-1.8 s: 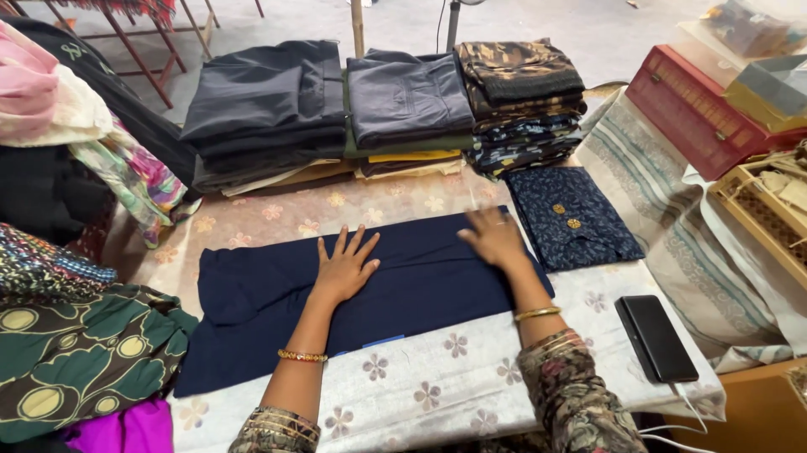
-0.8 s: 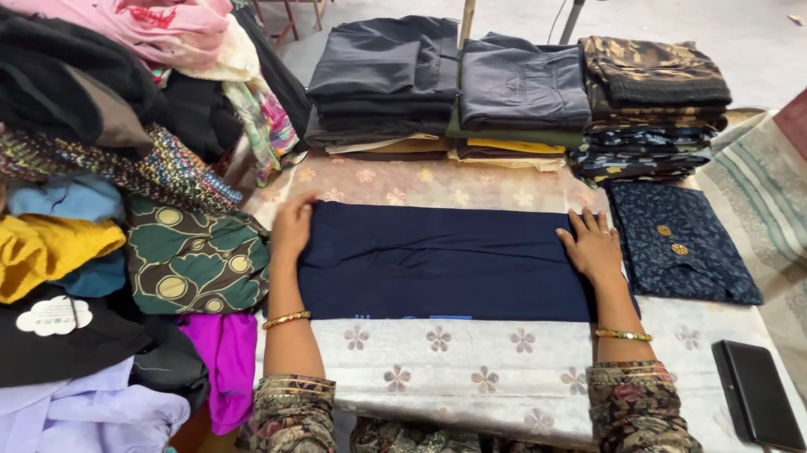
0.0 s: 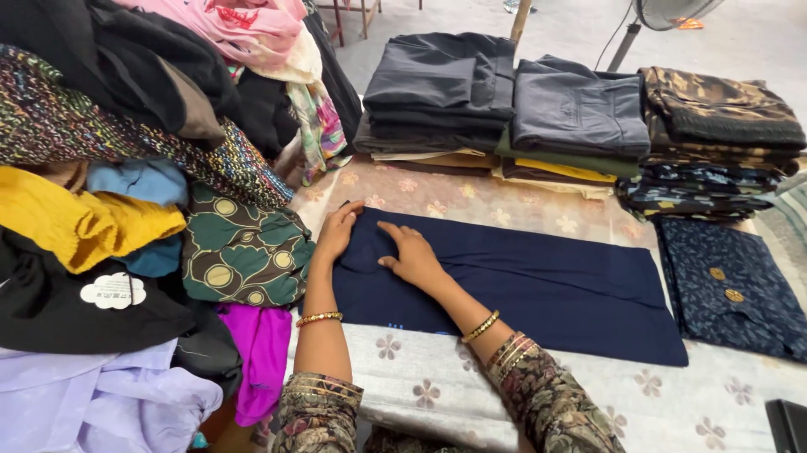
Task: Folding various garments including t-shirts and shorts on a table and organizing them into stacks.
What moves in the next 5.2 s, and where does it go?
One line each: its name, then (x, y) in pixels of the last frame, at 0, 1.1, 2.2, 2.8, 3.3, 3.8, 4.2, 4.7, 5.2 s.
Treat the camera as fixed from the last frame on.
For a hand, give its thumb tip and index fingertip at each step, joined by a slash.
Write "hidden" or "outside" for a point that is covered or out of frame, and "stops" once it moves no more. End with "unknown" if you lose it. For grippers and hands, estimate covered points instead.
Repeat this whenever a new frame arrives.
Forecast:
navy t-shirt with blue print: (498, 283) (498, 279) (501, 282) (504, 286) (504, 286) (489, 286) (492, 290) (486, 288) (480, 285)
left hand: (352, 213)/(361, 202) (372, 233)/(378, 224) (387, 235)/(381, 225) (417, 246)/(408, 212) (422, 252)/(409, 210) (411, 248)/(400, 210) (507, 297)/(515, 254) (577, 323)/(585, 286) (543, 254)/(554, 248)
right hand: (380, 263)/(379, 223) (408, 254)/(404, 240) (401, 254)/(404, 233) (508, 165)/(594, 116) (572, 264)/(586, 235) (624, 270)/(627, 246) (634, 286)/(636, 272) (621, 294)/(640, 257) (572, 279)/(583, 237)

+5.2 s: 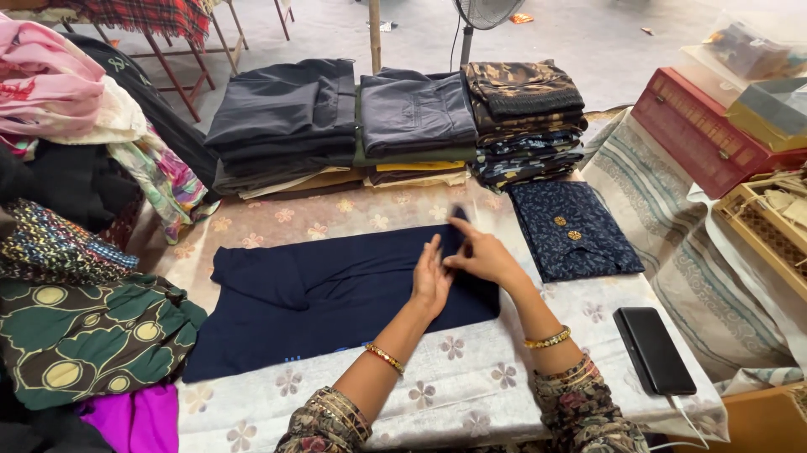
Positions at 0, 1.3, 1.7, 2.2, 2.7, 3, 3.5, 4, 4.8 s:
navy t-shirt with blue print: (347, 294) (339, 289) (340, 289) (392, 283) (387, 286) (352, 294) (350, 292) (356, 294) (364, 294)
left hand: (428, 244)/(440, 236) (427, 239)/(429, 232) (429, 237)/(434, 230) (448, 243)/(458, 240) (441, 237)/(460, 239) (393, 261)/(393, 250) (394, 321)/(398, 306) (307, 285)/(296, 283) (306, 269)/(304, 258)
right hand: (455, 260)/(454, 220) (457, 253)/(460, 225) (456, 261)/(456, 221) (510, 247)/(517, 209) (493, 250)/(488, 211) (410, 264)/(394, 230) (388, 258)/(364, 251) (341, 273)/(333, 244) (335, 277)/(332, 251)

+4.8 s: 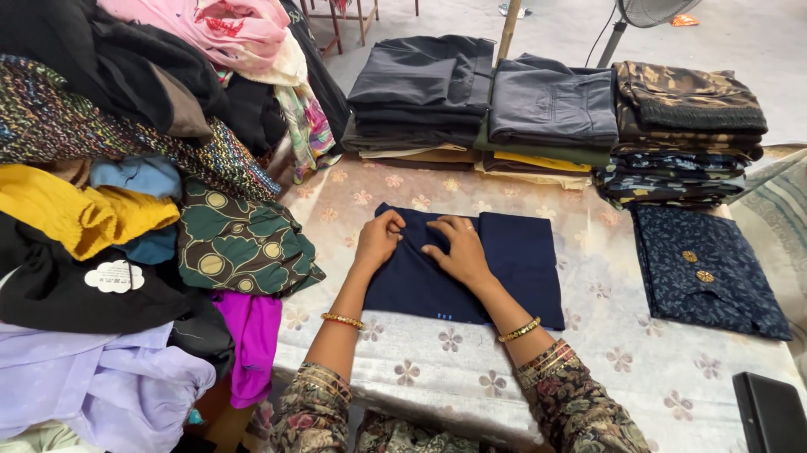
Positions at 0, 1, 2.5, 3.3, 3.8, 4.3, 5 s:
navy t-shirt with blue print: (456, 274) (456, 271) (459, 271) (462, 269) (464, 267) (435, 271) (425, 270)
left hand: (398, 236)/(400, 226) (389, 251)/(385, 245) (408, 243)/(403, 230) (431, 279)/(439, 254) (428, 262)/(434, 254) (382, 230)/(389, 223) (386, 294)/(374, 253)
right hand: (426, 251)/(429, 226) (432, 255)/(427, 240) (433, 265)/(433, 214) (465, 271)/(469, 246) (485, 264)/(479, 234) (445, 252)/(440, 221) (395, 230)/(379, 226)

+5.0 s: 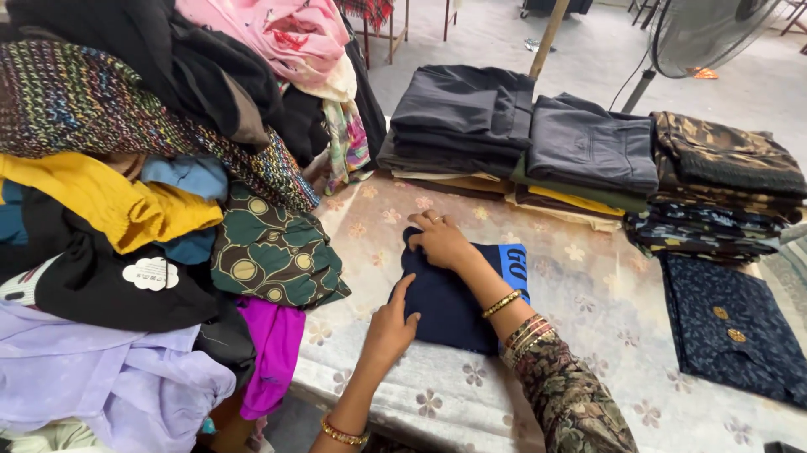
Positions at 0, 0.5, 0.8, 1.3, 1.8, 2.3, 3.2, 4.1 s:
navy t-shirt with blue print: (454, 296) (445, 291) (462, 294) (565, 260) (550, 311) (538, 309) (544, 307) (548, 304)
left hand: (416, 317)/(408, 273) (396, 311)/(377, 298) (403, 302)/(390, 299) (509, 204)/(527, 165) (478, 345)/(508, 327) (496, 254)/(495, 238) (486, 300)/(483, 261) (513, 278)/(517, 266)
right hand: (427, 252)/(411, 247) (411, 238)/(408, 229) (470, 228)/(469, 217) (662, 212)/(666, 204) (623, 360)/(615, 343) (593, 279)/(601, 268) (606, 342)/(604, 312) (589, 315)/(601, 287)

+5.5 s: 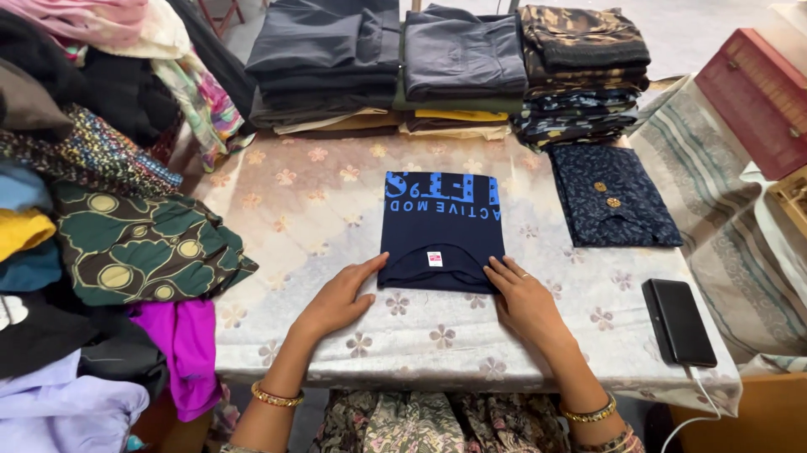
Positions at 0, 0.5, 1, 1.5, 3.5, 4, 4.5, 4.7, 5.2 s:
navy t-shirt with blue print: (441, 230) (441, 230) (449, 219) (605, 217) (665, 189) stops
black top with cloud-shaped tag: (35, 333) (35, 333) (35, 333) (35, 333) (35, 333) (26, 263) (17, 198) (292, 170) (411, 125)
left hand: (374, 303)/(388, 256) (420, 296)/(427, 257) (396, 256)/(421, 219) (537, 132)/(575, 71) unknown
right hand: (497, 297)/(486, 268) (490, 291)/(475, 259) (502, 260)/(498, 247) (700, 138)/(689, 122) (442, 236)/(439, 205) (441, 235)/(441, 202) (439, 228)/(440, 199) (439, 224)/(435, 198) (535, 157)/(532, 144)

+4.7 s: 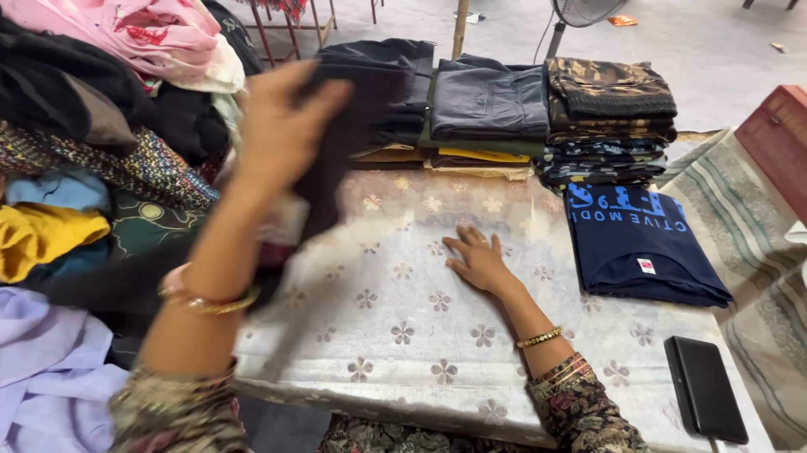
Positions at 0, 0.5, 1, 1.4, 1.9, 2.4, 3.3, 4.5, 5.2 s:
black top with cloud-shaped tag: (296, 201) (416, 167) (419, 227) (461, 206) (547, 229) (444, 233) (430, 247) (449, 125) (438, 268)
left hand: (347, 86)/(338, 77) (317, 30)/(311, 12) (317, 207)/(329, 199) (310, 152)/(306, 142) (376, 122)/(380, 115) (311, 141)/(309, 128) (355, 304)/(367, 292) (256, 82)/(269, 69) (304, 310)/(310, 308)
right hand: (447, 261)/(446, 235) (541, 203)/(538, 190) (525, 222)/(521, 213) (654, 176)/(660, 169) (792, 148)/(787, 144) (511, 357)/(495, 335) (551, 288)/(544, 281) (671, 126)/(672, 110) (595, 334)/(590, 326)

